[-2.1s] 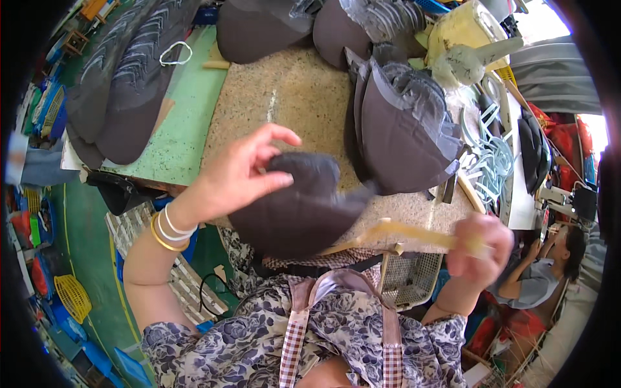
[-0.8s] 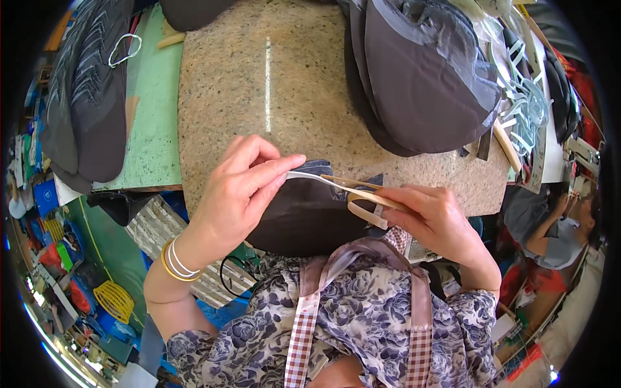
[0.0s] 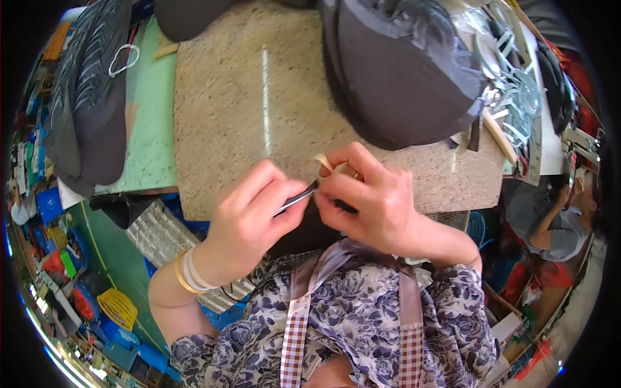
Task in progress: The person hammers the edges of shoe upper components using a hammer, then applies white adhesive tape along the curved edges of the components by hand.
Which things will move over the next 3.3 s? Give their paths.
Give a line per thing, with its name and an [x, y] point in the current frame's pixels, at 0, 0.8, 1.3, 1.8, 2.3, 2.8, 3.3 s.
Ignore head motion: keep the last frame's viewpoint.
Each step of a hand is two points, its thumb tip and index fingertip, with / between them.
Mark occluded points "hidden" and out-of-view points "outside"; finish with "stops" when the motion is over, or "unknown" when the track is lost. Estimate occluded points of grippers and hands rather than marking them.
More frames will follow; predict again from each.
dark shoe upper piece: [309, 228] [212, 127] stops
dark shoe upper piece: [403, 78] [417, 87] [317, 228] [306, 227] [316, 222] [298, 205] [230, 150]
white adhesive tape strip with tan backing: [325, 167] [492, 212] [327, 176] [333, 176] [359, 180] [398, 125] [489, 219]
left hand: [292, 195]/[291, 180] [390, 35]/[396, 12] [313, 180]/[318, 129] [286, 177]/[310, 144] [313, 176]/[317, 162] [264, 154]/[260, 125] [372, 8]/outside
right hand: [328, 193]/[337, 186] [533, 235]/[519, 236] [350, 183]/[338, 174] [366, 195]/[360, 177] [394, 206]/[392, 187] [399, 178]/[410, 176] [531, 223]/[524, 215]

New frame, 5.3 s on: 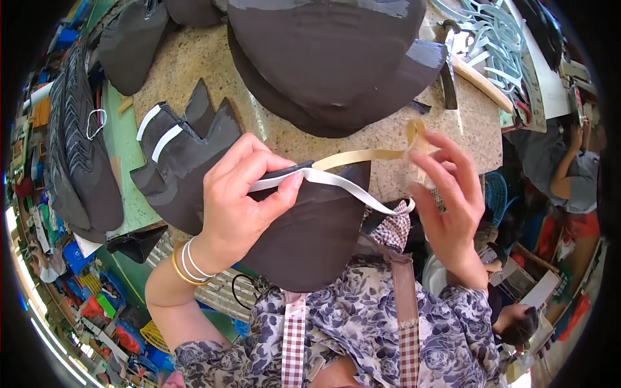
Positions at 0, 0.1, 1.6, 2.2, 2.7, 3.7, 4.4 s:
dark shoe upper piece: [306, 231] [307, 234] [167, 212] [167, 212] [167, 212] [167, 212] hidden
dark shoe upper piece: [325, 48] [325, 48] [325, 48] [318, 58] [311, 213] [312, 213] [190, 167]
white adhesive tape strip with tan backing: [359, 179] [351, 183] [567, 251] [451, 129] [299, 182] [350, 175] [479, 114]
left hand: [295, 181]/[285, 170] [298, 185]/[286, 173] [419, 226]/[435, 215] [254, 40]/outside [295, 186]/[281, 139] [299, 182]/[302, 165] [197, 49]/outside
right hand: [395, 189]/[402, 164] [375, 191]/[383, 168] unknown

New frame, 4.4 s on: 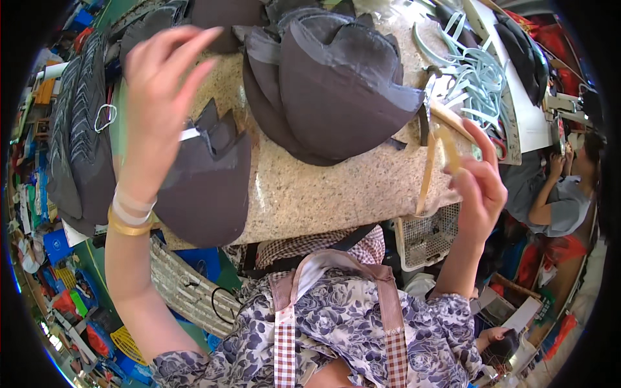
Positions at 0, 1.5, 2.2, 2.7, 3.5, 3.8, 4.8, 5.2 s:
dark shoe upper piece: [344, 97] [292, 228] [290, 251] [214, 192] [176, 128] stops
dark shoe upper piece: hidden [321, 82] [321, 82] [321, 82] [335, 79] [340, 85] [295, 232] [290, 233]
white adhesive tape strip with tan backing: [446, 145] [328, 188] [310, 173] [474, 222] [470, 216] [467, 215] [289, 192] [311, 190]
left hand: [214, 71]/[220, 26] [271, 181]/[285, 168] [290, 211]/[288, 200] [181, 163]/[156, 124] [337, 54]/[326, 16] [335, 55]/[328, 7] [298, 201]/[292, 149] [265, 202]/[283, 162]
right hand: [461, 172]/[456, 171] [367, 204]/[361, 191] [319, 206]/[326, 200] [531, 183]/[527, 181] [504, 176]/[494, 173] [494, 170]/[484, 167] [307, 192]/[299, 188] [342, 208]/[331, 192]

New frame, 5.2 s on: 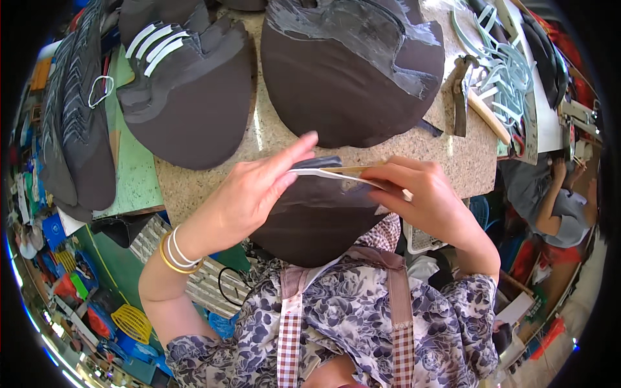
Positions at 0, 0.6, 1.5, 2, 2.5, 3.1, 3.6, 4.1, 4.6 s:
dark shoe upper piece: [312, 218] [312, 225] [232, 146] [185, 96] [185, 96] [185, 96] [185, 96] [185, 96] hidden
dark shoe upper piece: [349, 78] [349, 78] [333, 111] [313, 223] [312, 221] [316, 220] [314, 223] [216, 164] [193, 132]
white adhesive tape strip with tan backing: [344, 176] [362, 184] [481, 201] [303, 182] [337, 187] [371, 191] [382, 196] [446, 143] [503, 243]
left hand: [292, 186]/[315, 142] [322, 186]/[317, 175] [311, 108]/[330, 22] [308, 192]/[309, 131] [284, 188]/[307, 127] [300, 177]/[312, 161] [318, 187]/[314, 176] [199, 108]/[199, 60] outside
right hand: [375, 197]/[366, 179] [372, 207]/[373, 186] [516, 204]/[509, 210] [319, 187]/[317, 178] [375, 202]/[366, 186] [416, 219]/[413, 200] [400, 229]/[409, 200] [460, 183]/[459, 178] [559, 256]/[561, 240]

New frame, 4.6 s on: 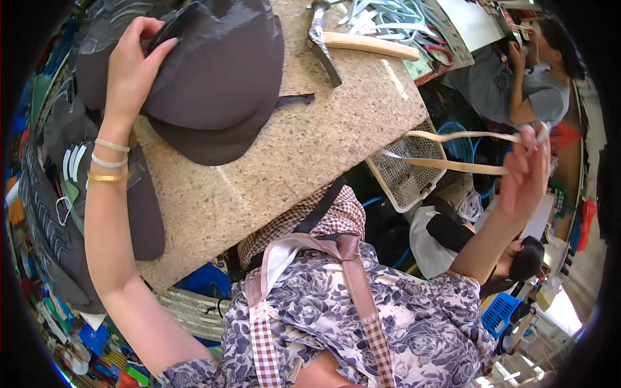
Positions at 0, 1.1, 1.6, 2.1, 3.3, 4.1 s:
dark shoe upper piece: [215, 68] [261, 242] [263, 242] [268, 248] [125, 196] [125, 196]
dark shoe upper piece: hidden [195, 73] [195, 73] [195, 73] [259, 240] [256, 232]
white adhesive tape strip with tan backing: [466, 165] [239, 192] [275, 185] [275, 197] [289, 174] [260, 180]
left hand: [165, 36]/[156, 23] [217, 207]/[216, 166] [222, 189]/[228, 177] [236, 204]/[230, 196] [210, 204]/[191, 152] [210, 196]/[217, 168]
right hand: [542, 145]/[534, 126] [261, 187]/[254, 181] [315, 179]/[308, 171] [280, 206]/[276, 192] [298, 166]/[288, 161] [290, 168]/[289, 165]

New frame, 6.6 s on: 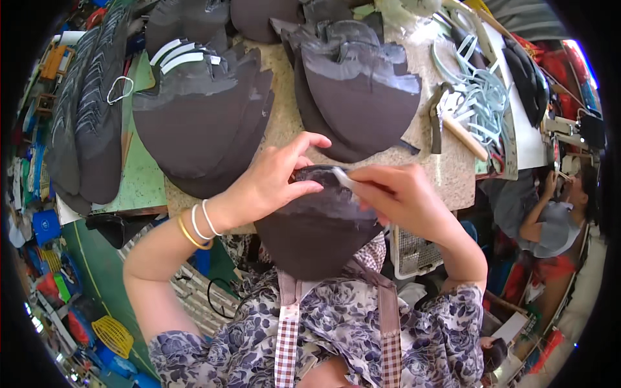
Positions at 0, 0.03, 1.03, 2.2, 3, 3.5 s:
dark shoe upper piece: [315, 228] [315, 224] [315, 225] [187, 134] stops
dark shoe upper piece: [361, 97] [361, 97] [361, 97] [368, 93] [313, 239] [304, 237]
white adhesive tape strip with tan backing: [343, 178] [331, 177] [348, 198] [472, 242] [326, 189] [325, 192]
left hand: [320, 186]/[332, 141] [319, 188]/[328, 143] [314, 186]/[318, 175] [340, 43]/[341, 34] [309, 192]/[321, 150] [292, 192]/[318, 157]
right hand: [381, 186]/[371, 183] [361, 185]/[352, 182] [373, 214]/[371, 205] [506, 271]/[501, 271] [345, 199]/[340, 195] [349, 199]/[348, 201]

